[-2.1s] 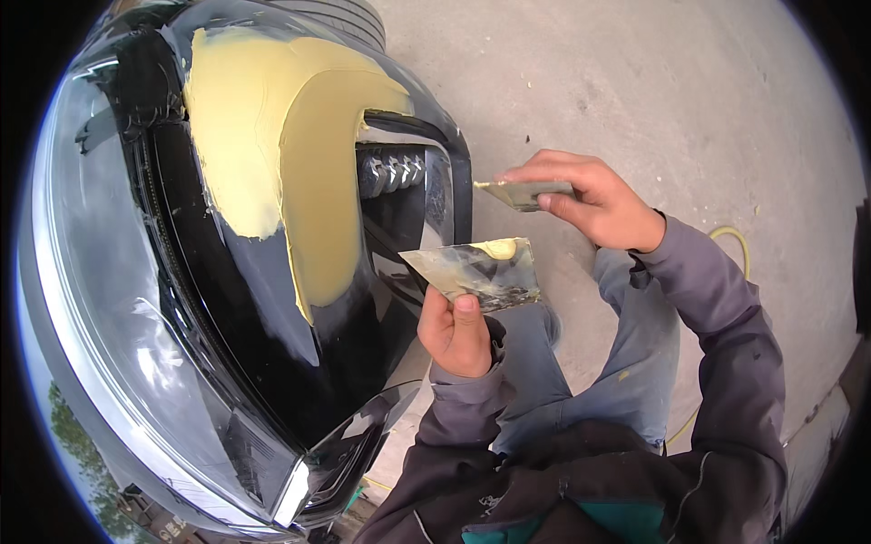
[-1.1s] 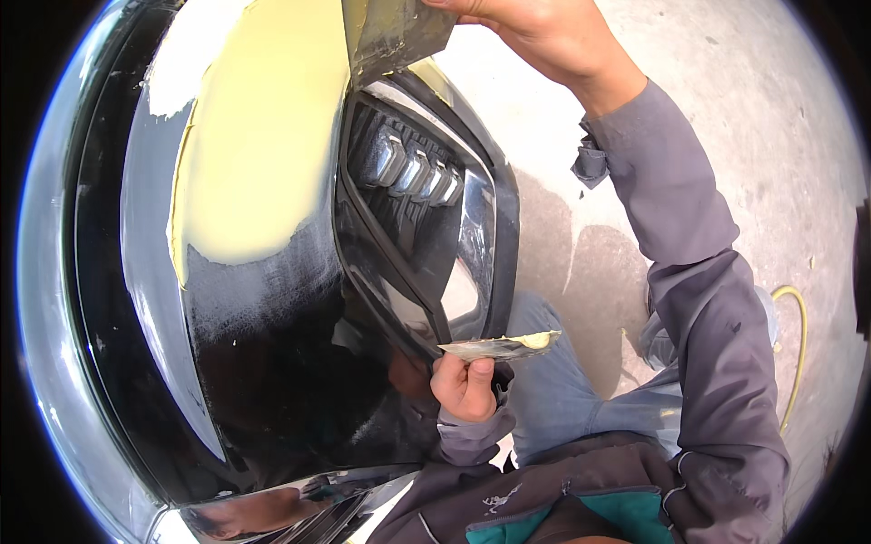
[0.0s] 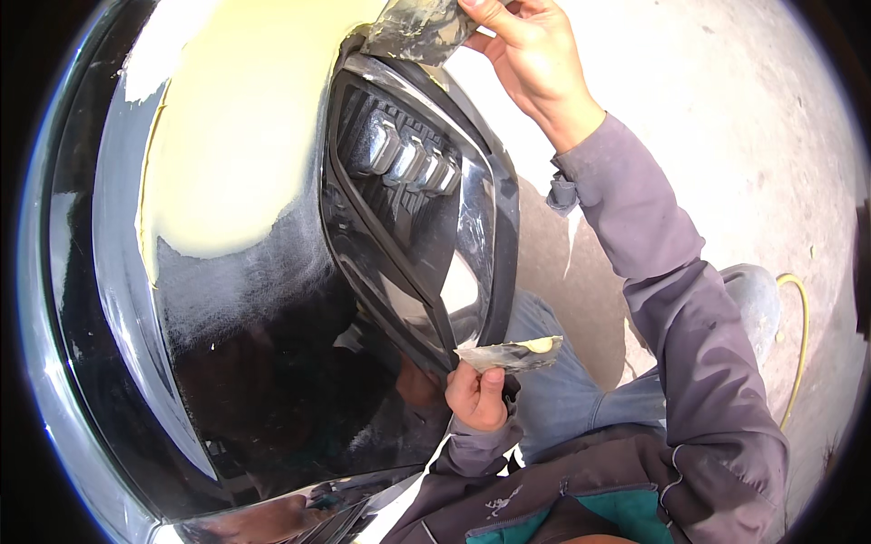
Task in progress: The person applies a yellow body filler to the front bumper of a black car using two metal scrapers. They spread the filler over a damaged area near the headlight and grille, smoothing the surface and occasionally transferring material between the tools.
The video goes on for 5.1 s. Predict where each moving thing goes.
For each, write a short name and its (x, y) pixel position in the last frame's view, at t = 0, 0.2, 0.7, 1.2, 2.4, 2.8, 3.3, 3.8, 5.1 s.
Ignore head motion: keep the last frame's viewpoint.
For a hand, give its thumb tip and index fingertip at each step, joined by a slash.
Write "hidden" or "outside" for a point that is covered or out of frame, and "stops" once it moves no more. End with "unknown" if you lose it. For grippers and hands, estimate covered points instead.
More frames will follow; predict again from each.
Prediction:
metal filler scraper: (419, 27) (437, 36) (432, 26) (434, 29) (628, 47) (605, 108) (378, 15) (384, 23) (528, 83)
metal scraper with filler blob: (512, 355) (511, 353) (513, 352) hidden (688, 299) (576, 262) (549, 318) (545, 314) (616, 178)
right hand: outside (478, 11)/outside outside (472, 7)/outside (647, 25)/(528, 8) (595, 79)/(579, 78) (401, 8)/outside (407, 28)/outside (561, 78)/(509, 87)

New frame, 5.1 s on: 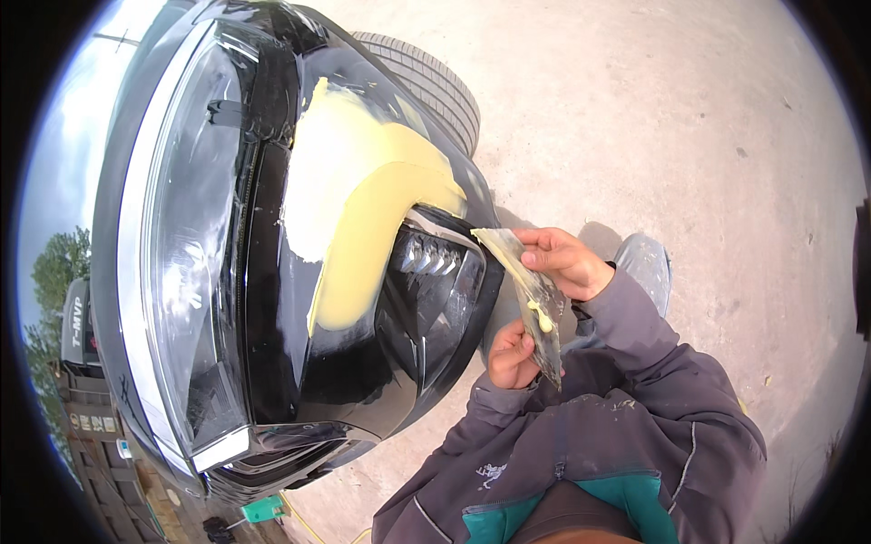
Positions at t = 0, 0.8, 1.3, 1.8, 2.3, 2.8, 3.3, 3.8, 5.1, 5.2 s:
metal filler scraper: (506, 248) (558, 196) (544, 212) (407, 269) (356, 270) (417, 192) (526, 219) (493, 188) (355, 277) (356, 280)
metal scraper with filler blob: (540, 316) (507, 341) (512, 340) (499, 383) (497, 387) (474, 364) (463, 323) (475, 351) (490, 393) (490, 393)
left hand: (521, 337)/(547, 322) (492, 351)/(506, 326) (492, 355)/(506, 327) (477, 397)/(488, 373) (474, 399)/(489, 375) (456, 385)/(474, 353) (453, 339)/(457, 300) (457, 368)/(479, 338) (458, 399)/(489, 376) (465, 397)/(488, 382)
right hand: (523, 255)/(497, 241) (573, 189)/(560, 178) (555, 200)/(542, 191) (440, 291)/(392, 301) (373, 303)/(341, 306) (456, 205)/(391, 211) (545, 208)/(504, 179) (510, 172)/(492, 159) (386, 315)/(342, 322) (383, 322)/(339, 329)

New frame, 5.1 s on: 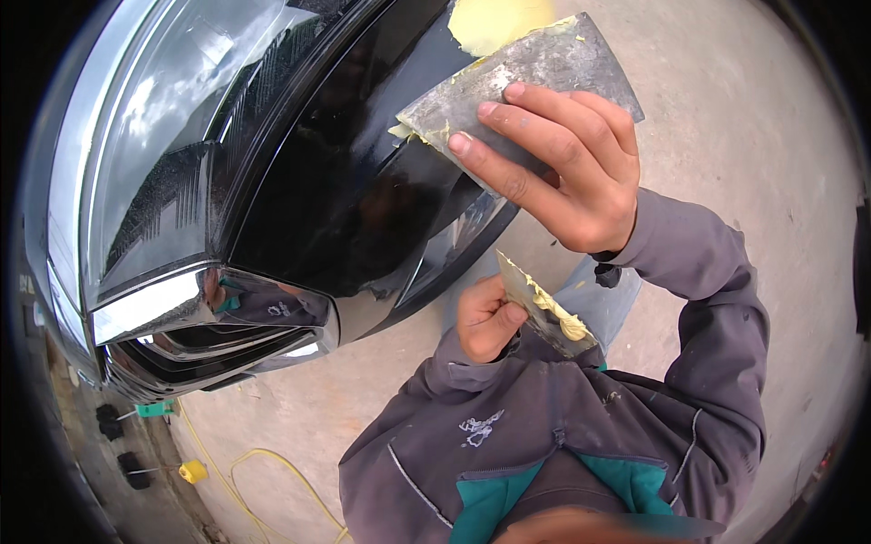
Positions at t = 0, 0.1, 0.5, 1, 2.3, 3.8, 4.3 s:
metal filler scraper: (524, 98) (512, 104) (593, 132) (516, 81) (628, 97) (673, 220) (544, 144)
metal scraper with filler blob: (547, 311) (541, 313) (507, 296) (506, 305) (509, 261) (576, 228) (489, 353)
left hand: (514, 307)/(541, 294) (516, 310)/(534, 301) (491, 295)/(498, 293) (497, 299)/(509, 298) (503, 260)/(509, 258) (581, 215)/(542, 207) (460, 321)/(457, 330)
right hand: (514, 164)/(476, 139) (500, 172)/(457, 149) (593, 192)/(580, 173) (494, 153)/(474, 135) (636, 124)/(635, 94) (677, 235)/(669, 205) (549, 139)/(544, 130)

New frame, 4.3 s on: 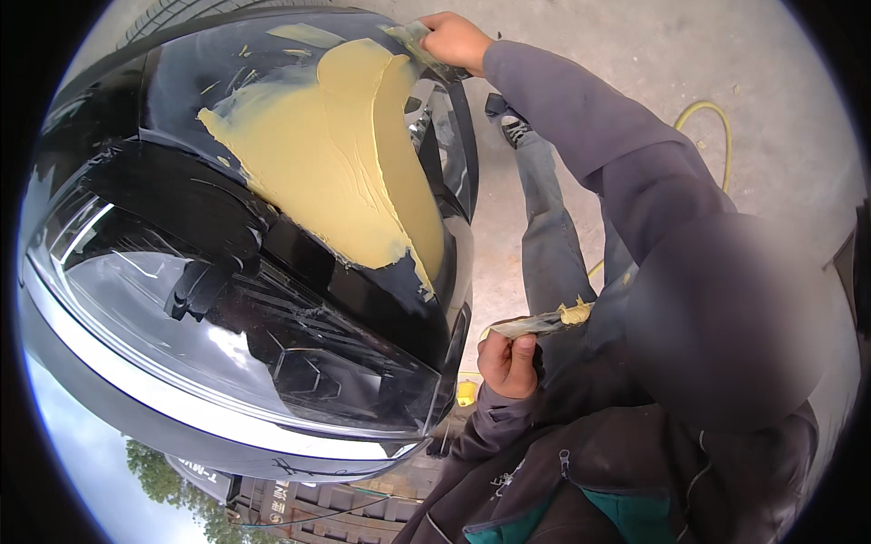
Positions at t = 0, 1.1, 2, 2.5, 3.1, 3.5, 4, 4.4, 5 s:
metal filler scraper: (422, 46) (387, 124) (496, 282) (595, 268) (506, 92) (443, 60) (432, 83) (413, 114) (444, 220)
metal scraper with filler blob: (542, 322) (536, 363) (479, 365) (481, 300) (515, 281) (546, 300) (555, 291) (548, 300) (518, 350)
left hand: (524, 328)/(524, 318) (511, 370)/(515, 356) (471, 380)/(460, 345) (482, 337)/(460, 294) (505, 302)/(501, 288) (531, 317)/(530, 308) (539, 312)/(538, 301) (531, 322)/(529, 308) (499, 371)/(497, 356)
right hand: (421, 42)/(406, 33) (421, 140)/(381, 112) (535, 295)/(500, 286) (615, 280)/(598, 243) (511, 82)/(490, 58) (436, 46)/(428, 47) (405, 66)/(392, 67) (430, 120)/(391, 96) (467, 236)/(419, 231)

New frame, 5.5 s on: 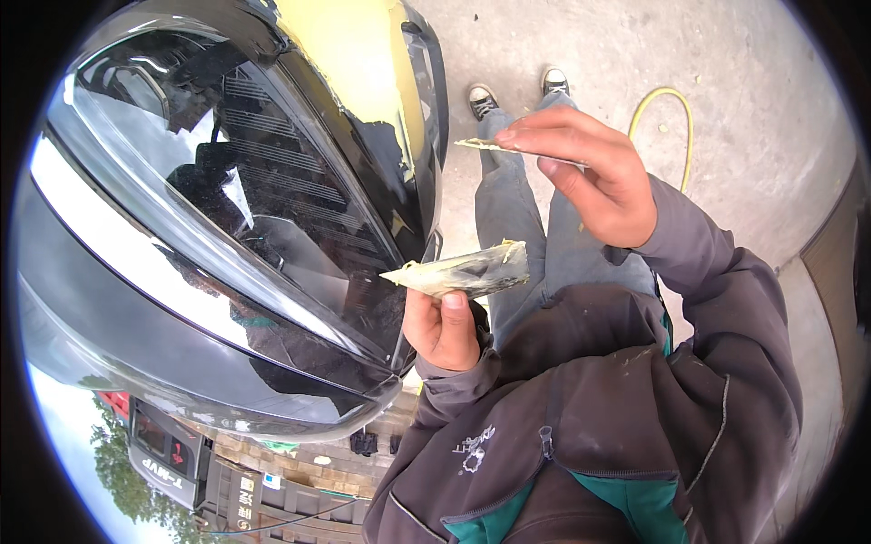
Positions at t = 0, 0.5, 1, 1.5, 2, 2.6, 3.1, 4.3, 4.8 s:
metal filler scraper: (517, 151) (561, 155) outside outside outside outside (410, 117) outside (420, 85)
metal scraper with filler blob: (463, 272) (518, 227) (531, 239) (520, 260) (552, 263) (535, 288) (512, 315) (480, 255) (480, 278)
left hand: (458, 294)/(436, 252) (492, 242)/(496, 200) (515, 247)/(512, 223) (507, 271)/(504, 244) (536, 279)/(537, 244) (519, 307)/(522, 272) (499, 335)/(494, 299) (479, 272)/(463, 244) (480, 298)/(461, 265)
right hand: (554, 171)/(513, 153) (560, 141)/(510, 117) outside outside outside (401, 1)/outside (455, 125)/(395, 119) outside (442, 109)/(389, 122)

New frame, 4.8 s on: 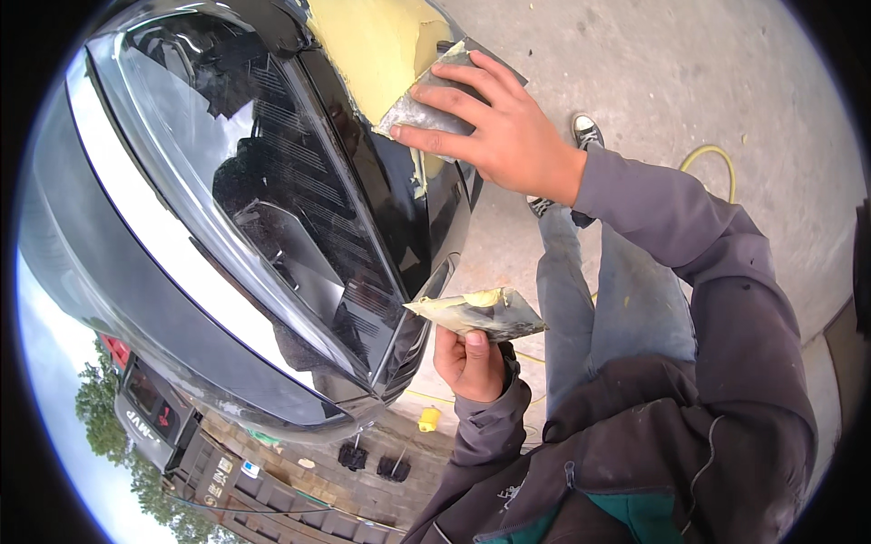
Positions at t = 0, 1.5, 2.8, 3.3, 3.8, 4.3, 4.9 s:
metal filler scraper: (442, 102) (427, 74) (451, 21) (437, 22) (436, 25) (488, 385) (533, 101)
metal scraper with filler blob: (479, 314) (490, 295) (488, 264) (513, 279) (480, 320) (470, 330) (457, 313)
left hand: (473, 336)/(463, 298) (482, 319)/(471, 284) (483, 280)/(470, 256) (501, 300)/(496, 267) (471, 344)/(467, 304) (451, 353)/(445, 303) (450, 328)/(436, 290)
right hand: (465, 131)/(405, 136) (451, 94)/(393, 93) (447, 10)/(427, 4) (430, 18)/(400, 6) (416, 28)/(391, 16) (527, 389)/(445, 369) (538, 104)/(518, 70)

